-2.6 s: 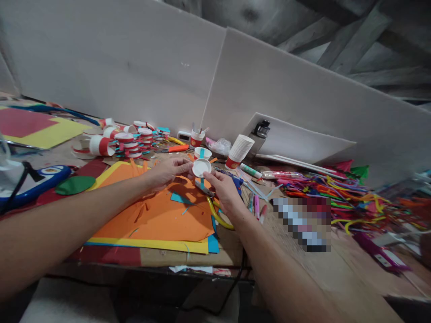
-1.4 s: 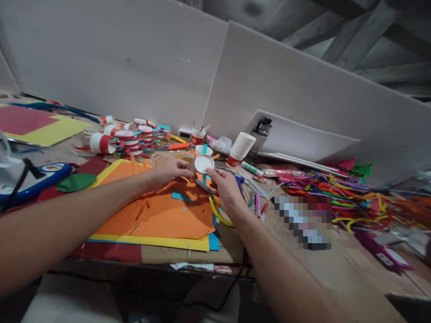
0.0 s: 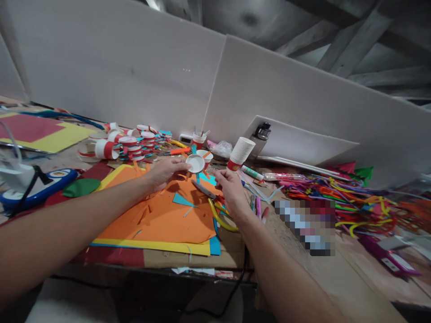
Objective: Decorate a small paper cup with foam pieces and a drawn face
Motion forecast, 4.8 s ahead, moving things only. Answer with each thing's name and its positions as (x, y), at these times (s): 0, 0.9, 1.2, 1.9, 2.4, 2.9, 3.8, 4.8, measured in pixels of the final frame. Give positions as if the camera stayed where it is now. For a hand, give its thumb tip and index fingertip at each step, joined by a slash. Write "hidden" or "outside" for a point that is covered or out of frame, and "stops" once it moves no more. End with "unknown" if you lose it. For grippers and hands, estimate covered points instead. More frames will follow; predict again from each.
white paper cup base with blue foam strips: (195, 163) (188, 158) (198, 170) (188, 163) (184, 161) (179, 155) (172, 150) (175, 153)
left hand: (193, 166)/(190, 169) (187, 161)/(185, 161) (194, 172)/(192, 171) (190, 163)/(190, 163) (186, 158)/(183, 160) (180, 154)/(178, 155) (172, 149)/(171, 149) (176, 152)/(173, 153)
right hand: (213, 170)/(214, 176) (201, 177)/(201, 171) (198, 176)/(200, 177) (212, 174)/(209, 180) (234, 165)/(235, 167) (212, 177)/(211, 176) (186, 210)/(186, 213) (190, 257)/(181, 254)

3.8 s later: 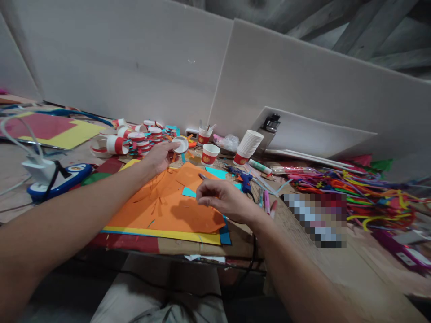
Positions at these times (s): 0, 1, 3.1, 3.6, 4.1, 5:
white paper cup base with blue foam strips: (180, 145) (183, 148) (198, 171) (193, 176) (197, 169) (201, 170)
pink marker: (267, 201) (267, 201) (267, 201) (275, 188) (223, 161) hidden
left hand: (180, 144)/(179, 144) (184, 147)/(181, 148) (203, 172)/(193, 173) (199, 174)/(189, 176) (202, 165)/(197, 170) (205, 168)/(200, 171)
right hand: (197, 203)/(196, 205) (204, 245)/(195, 243) (261, 195)/(266, 190) (269, 186)/(272, 191) (211, 165)/(215, 170) unknown

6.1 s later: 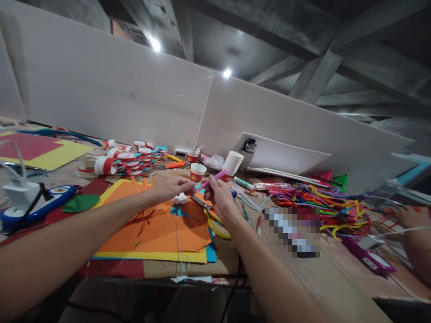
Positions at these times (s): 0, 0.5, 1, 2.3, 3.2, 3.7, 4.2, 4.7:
white paper cup base with blue foam strips: (180, 198) (180, 198) (180, 198) (180, 199) (193, 187) stops
pink marker: (213, 179) (214, 179) (237, 173) (195, 198) (212, 187) (213, 188) stops
left hand: (196, 184)/(194, 194) (202, 188)/(195, 197) (190, 186)/(187, 191) (174, 193)/(170, 197) (189, 175)/(183, 184) (194, 182)/(196, 185) stops
right hand: (208, 175)/(204, 183) (211, 173)/(207, 183) (236, 165)/(231, 174) (188, 197)/(186, 196) (198, 185)/(206, 179) stops

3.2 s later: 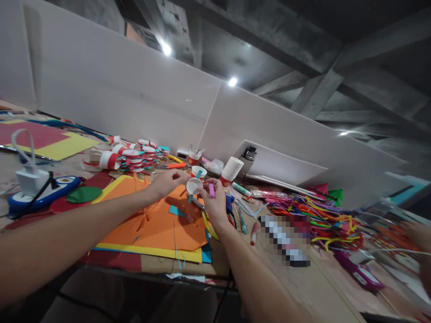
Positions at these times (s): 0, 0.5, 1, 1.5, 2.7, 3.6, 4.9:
pink marker: (211, 189) (213, 191) (215, 191) (215, 191) (213, 201) stops
left hand: (191, 177)/(183, 184) (195, 183)/(197, 186) (195, 183)/(195, 186) (194, 185)/(198, 186) (195, 186)/(197, 190) (195, 187)/(198, 191) (196, 188)/(199, 193)
right hand: (198, 187)/(206, 182) (200, 186)/(208, 180) (201, 185)/(209, 180) (202, 186)/(209, 181) (200, 193)/(202, 187) (200, 192)/(200, 189) (198, 192)/(199, 189)

